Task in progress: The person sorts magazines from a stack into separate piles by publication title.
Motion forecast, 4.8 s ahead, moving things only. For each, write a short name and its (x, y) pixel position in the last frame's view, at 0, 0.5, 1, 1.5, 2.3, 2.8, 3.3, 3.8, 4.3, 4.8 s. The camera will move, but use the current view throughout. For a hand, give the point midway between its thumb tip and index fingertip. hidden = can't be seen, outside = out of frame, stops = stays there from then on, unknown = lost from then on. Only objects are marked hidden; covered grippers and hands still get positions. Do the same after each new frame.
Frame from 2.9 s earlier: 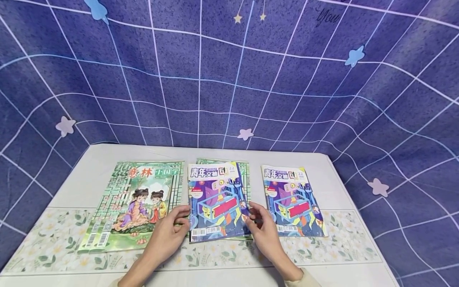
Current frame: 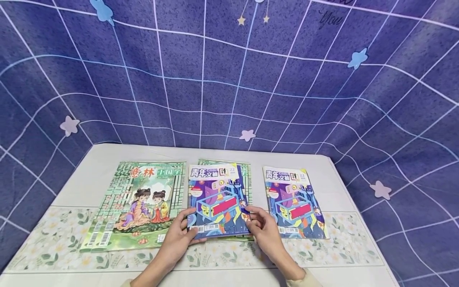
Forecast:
purple illustrated magazine: (217, 200) (217, 201) (218, 199) (221, 198) (229, 195) (238, 194) (245, 193) (254, 194) (261, 196) (269, 199)
left hand: (192, 219) (193, 219) (193, 219) (196, 218) (206, 216) (215, 214) (223, 213) (231, 214) (238, 217) (246, 219)
right hand: (240, 215) (240, 217) (240, 217) (243, 216) (253, 214) (261, 214) (269, 214) (277, 216) (284, 218) (292, 221)

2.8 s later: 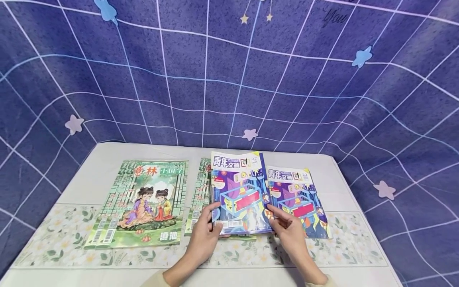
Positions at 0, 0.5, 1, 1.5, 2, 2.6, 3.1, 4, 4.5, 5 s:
purple illustrated magazine: (240, 193) (247, 192) (256, 193) (263, 195) (271, 198) (278, 199) (285, 201) (294, 200) (297, 203) (299, 205)
left hand: (217, 213) (225, 212) (234, 213) (241, 216) (248, 217) (256, 218) (262, 219) (272, 216) (275, 218) (278, 218)
right hand: (263, 213) (271, 213) (280, 215) (286, 217) (294, 221) (301, 222) (308, 223) (319, 222) (321, 226) (324, 226)

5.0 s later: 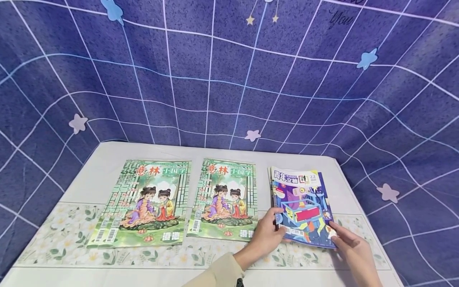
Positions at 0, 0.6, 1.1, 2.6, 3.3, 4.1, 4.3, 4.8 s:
left hand: (281, 219) (282, 221) (281, 226) (278, 226) (271, 221) (244, 212) (238, 210) (220, 205)
right hand: (326, 229) (329, 226) (331, 225) (333, 225) (324, 219) (308, 213) (302, 212) (285, 211)

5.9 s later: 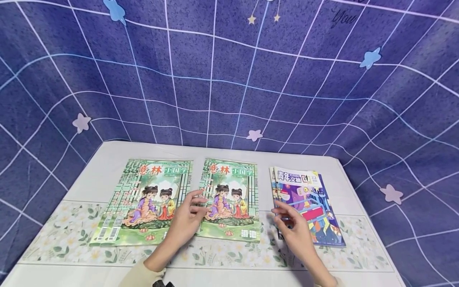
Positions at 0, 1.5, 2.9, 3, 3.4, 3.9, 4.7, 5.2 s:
left hand: (201, 199) (193, 202) (191, 200) (191, 199) (193, 203) (197, 205) stops
right hand: (269, 210) (255, 213) (253, 215) stops

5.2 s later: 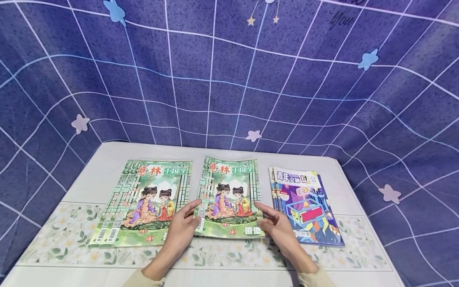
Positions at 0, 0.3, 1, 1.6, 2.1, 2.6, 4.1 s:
green magazine with two girls on the cover: (229, 197) (229, 196) (224, 197) (218, 197) (209, 198) (199, 198) (174, 198)
left hand: (196, 208) (195, 208) (189, 209) (182, 209) (172, 211) (163, 212) (133, 213)
right hand: (251, 213) (251, 212) (248, 213) (240, 214) (231, 215) (221, 216) (194, 214)

